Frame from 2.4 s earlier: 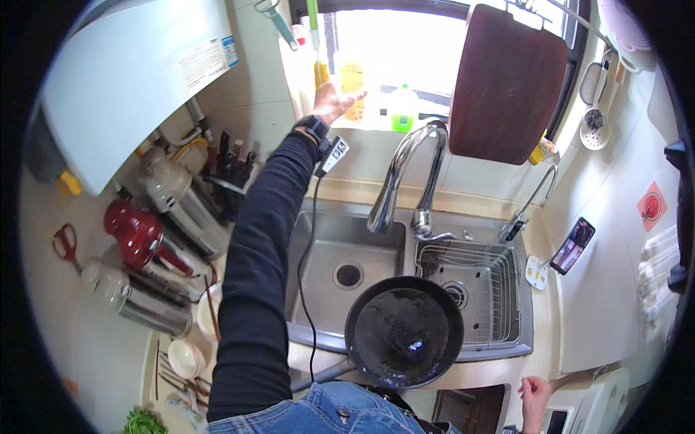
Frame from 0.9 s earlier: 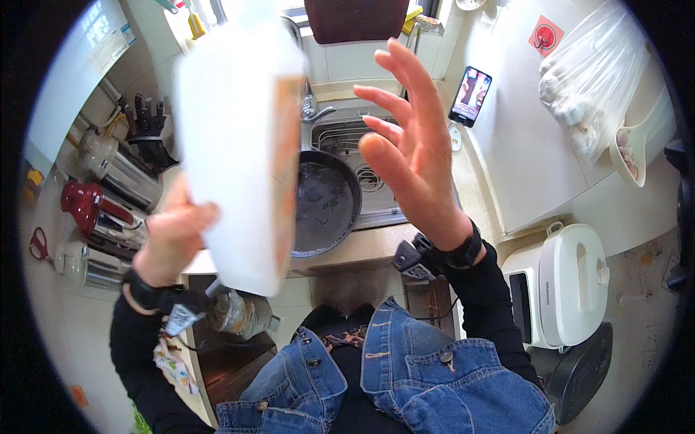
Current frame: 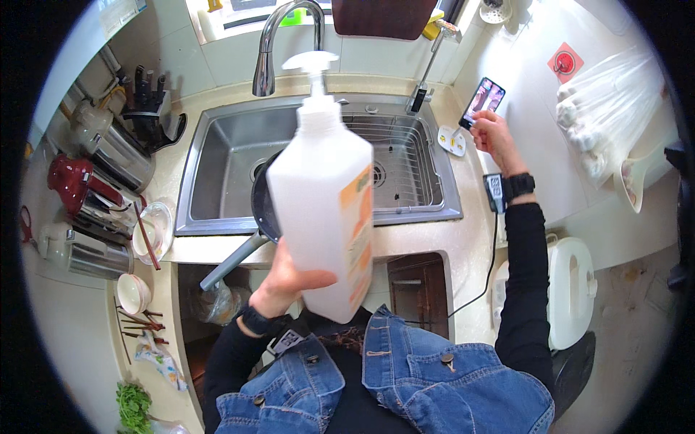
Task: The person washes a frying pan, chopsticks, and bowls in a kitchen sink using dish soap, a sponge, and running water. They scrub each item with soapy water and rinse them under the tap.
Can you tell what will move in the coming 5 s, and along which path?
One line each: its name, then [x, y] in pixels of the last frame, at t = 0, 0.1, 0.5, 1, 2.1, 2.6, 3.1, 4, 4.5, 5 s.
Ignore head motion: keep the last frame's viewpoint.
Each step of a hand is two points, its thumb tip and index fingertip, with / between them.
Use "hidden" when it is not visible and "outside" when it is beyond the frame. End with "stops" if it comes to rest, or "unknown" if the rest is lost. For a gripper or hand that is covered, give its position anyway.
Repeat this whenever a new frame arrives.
white dish soap pump bottle with orange label: [324, 206] [308, 204] [283, 202] [297, 198] [354, 257] [353, 259] [355, 257] [367, 244] stops
left hand: [331, 281]/[334, 222] [315, 275]/[315, 219] [298, 263]/[287, 218] [315, 256]/[303, 213] [370, 297]/[372, 248] [366, 292]/[372, 255] [364, 288]/[375, 248] [387, 285]/[380, 230] [383, 278]/[378, 232] [384, 273]/[378, 230]
right hand: [475, 121]/[473, 118] [481, 118]/[480, 116] [485, 106]/[484, 107] [504, 77]/[505, 68] [338, 185]/[341, 134] [342, 186]/[347, 150] [345, 182]/[348, 147] [356, 166]/[360, 121] [349, 167]/[348, 128] [344, 165]/[341, 125]

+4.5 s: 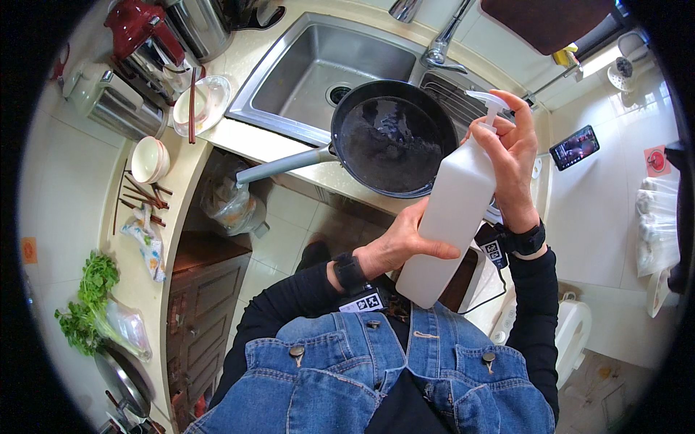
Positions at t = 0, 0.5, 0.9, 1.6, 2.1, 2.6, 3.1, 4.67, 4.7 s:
white dish soap pump bottle with orange label: [452, 212] [451, 207] [451, 204] [447, 200] [254, 162] [201, 157] [119, 93] outside outside
left hand: [456, 253]/[458, 206] [454, 249]/[458, 204] [454, 250]/[461, 195] [441, 262]/[442, 195] [274, 236]/[259, 168] [205, 223]/[207, 167] [74, 150]/[106, 105] outside outside
right hand: [478, 130]/[490, 95] [473, 125]/[485, 88] [496, 104]/[501, 78] [495, 77]/[475, 67] [410, 154]/[405, 153] [440, 121]/[439, 122] [427, 46]/[430, 27] [475, 111]/[468, 106] [477, 115]/[470, 111]

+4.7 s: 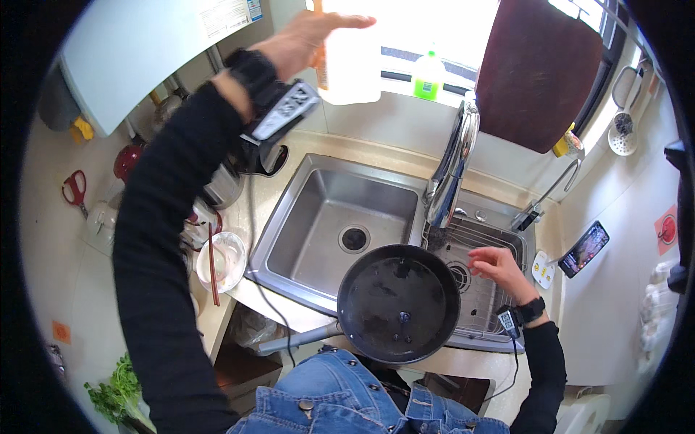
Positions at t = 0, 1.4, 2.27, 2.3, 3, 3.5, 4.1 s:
white dish soap pump bottle with orange label: [350, 56] [370, 48] [351, 56] stops
patterned dishcloth: [181, 374] [181, 374] [181, 374] [181, 374] [181, 353] [206, 394] [416, 321]
left hand: [371, 28]/[364, 23] [395, 70]/[367, 57] [122, 243]/[123, 222] [106, 267]/[110, 245] [199, 376]/[190, 360] [203, 388]/[200, 360] [380, 302]/[402, 291]
right hand: [476, 263]/[470, 256] [488, 332]/[488, 322] [488, 300]/[484, 294] [489, 297]/[485, 291] [489, 329]/[485, 325] [385, 368]/[384, 359] [435, 306]/[433, 294]

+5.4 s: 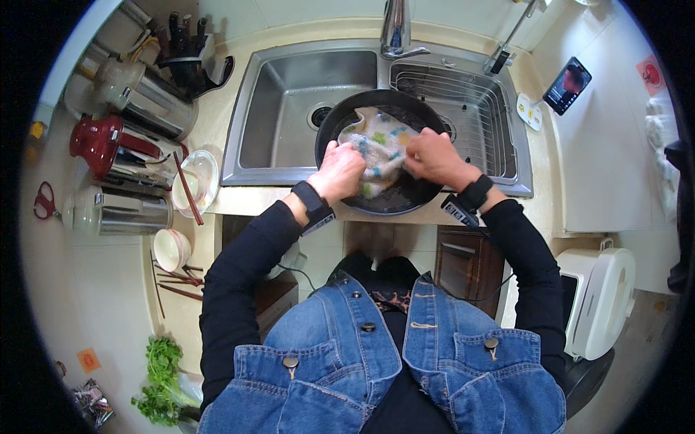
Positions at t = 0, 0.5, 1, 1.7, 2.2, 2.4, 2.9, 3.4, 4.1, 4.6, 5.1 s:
patterned dishcloth: [377, 148] [408, 132] [385, 151] stops
left hand: [352, 180]/[356, 174] [389, 153]/[380, 123] [367, 148]/[363, 148] [343, 154]/[337, 155] [335, 149]/[330, 149] [333, 152]/[328, 151] [321, 170]/[317, 169] [312, 177]/[310, 177] [312, 180]/[311, 180] [309, 183]/[307, 182] [326, 171]/[323, 169]
right hand: [407, 159]/[415, 159] [418, 89]/[409, 100] [426, 71]/[430, 61] [420, 67]/[422, 52] [426, 75]/[421, 65] [425, 75]/[419, 64] [422, 78]/[416, 67] [420, 75]/[415, 67] [423, 76]/[417, 65] [435, 77]/[415, 56] [432, 77]/[412, 62]

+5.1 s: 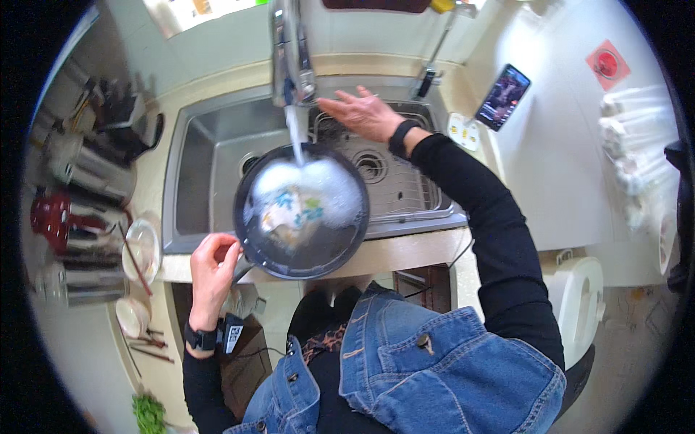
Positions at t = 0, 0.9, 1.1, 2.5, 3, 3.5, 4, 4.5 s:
patterned dishcloth: [291, 213] [291, 213] [280, 223] [314, 218] [320, 234] [290, 213] [277, 198] [299, 217]
left hand: [237, 246]/[236, 244] [261, 209]/[261, 207] [255, 210]/[254, 208] [290, 214]/[286, 193] [311, 190]/[306, 176] [275, 166]/[289, 162] [246, 164]/[274, 148] [241, 167]/[264, 155]
right hand: [345, 118]/[322, 105] [309, 220]/[292, 198] [300, 226]/[290, 214] [345, 195]/[346, 190] [305, 186]/[310, 176] [308, 198]/[304, 187] [271, 197]/[276, 192] [275, 199]/[272, 166]

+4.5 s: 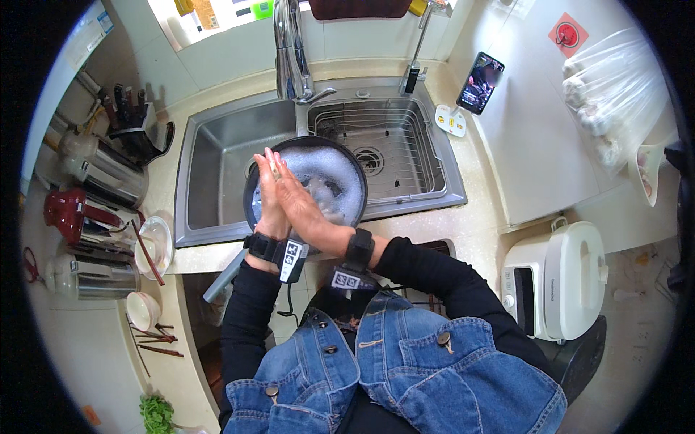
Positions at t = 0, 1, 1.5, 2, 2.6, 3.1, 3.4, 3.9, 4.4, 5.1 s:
patterned dishcloth: [304, 195] [288, 202] [304, 201] [289, 178] [311, 199] [278, 172] [279, 185] [282, 192] [281, 200] [282, 201]
left hand: [252, 155]/[271, 148] [266, 160]/[280, 155] [268, 175]/[284, 174] [272, 168]/[309, 159] [287, 176]/[294, 170] [233, 145]/[242, 143] [274, 179]/[274, 174] [272, 196]/[272, 191] [268, 204]/[266, 195] [271, 217]/[268, 203]
right hand: [282, 179]/[279, 154] [299, 213]/[302, 205] [309, 173]/[315, 166] [284, 158]/[292, 167] [292, 161]/[300, 157] [337, 138]/[331, 137] [338, 128]/[336, 120] [338, 110]/[336, 107] [343, 112]/[330, 104] [340, 118]/[327, 105]

